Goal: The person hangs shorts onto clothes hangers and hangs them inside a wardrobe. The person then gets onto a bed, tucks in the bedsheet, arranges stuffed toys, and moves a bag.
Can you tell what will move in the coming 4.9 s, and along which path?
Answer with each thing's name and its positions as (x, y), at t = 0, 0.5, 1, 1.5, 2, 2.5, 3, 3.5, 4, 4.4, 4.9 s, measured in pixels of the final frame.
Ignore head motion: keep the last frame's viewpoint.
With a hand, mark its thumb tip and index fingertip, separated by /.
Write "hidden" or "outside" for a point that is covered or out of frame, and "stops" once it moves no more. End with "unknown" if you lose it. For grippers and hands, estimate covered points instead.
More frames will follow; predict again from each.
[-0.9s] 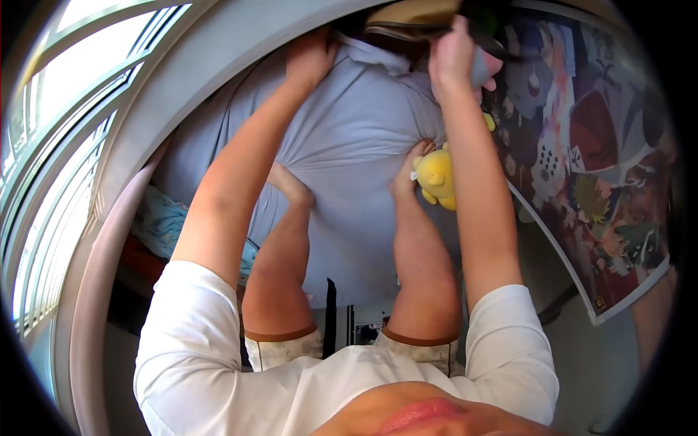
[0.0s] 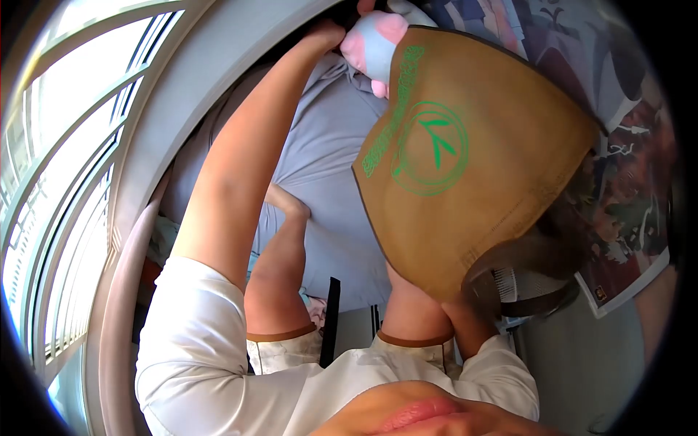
brown tote bag with green logo: (469, 158) (472, 153) (462, 164) (453, 158) (435, 155) (392, 168) (363, 175) (363, 172) (363, 177) (341, 173) (317, 174)
pink and pale blue plush toy: (377, 46) (409, 57) (378, 61) (380, 52) stops
lavender-gray bedsheet: (327, 169) (346, 168) (346, 168) (345, 149) (331, 157) (310, 160) (305, 157) (305, 156) (304, 159) (292, 159) (287, 162)
left hand: (348, 34)/(342, 32) outside (336, 44)/(333, 33) (329, 41)/(336, 33) (313, 42)/(308, 38) (304, 47)/(297, 30) (229, 99)/(224, 92) (212, 126)/(207, 118) (196, 169)/(196, 174) (191, 166)/(199, 171) (178, 164)/(182, 162)
right hand: (448, 229)/(442, 200) (428, 266)/(427, 239) (410, 250)/(412, 233) (426, 242)/(417, 227) (418, 243)/(408, 230) (384, 251)/(378, 232) (372, 247)/(366, 230) (375, 245)/(368, 227) (373, 248)/(367, 235) (351, 241)/(348, 234) (332, 239)/(325, 228)

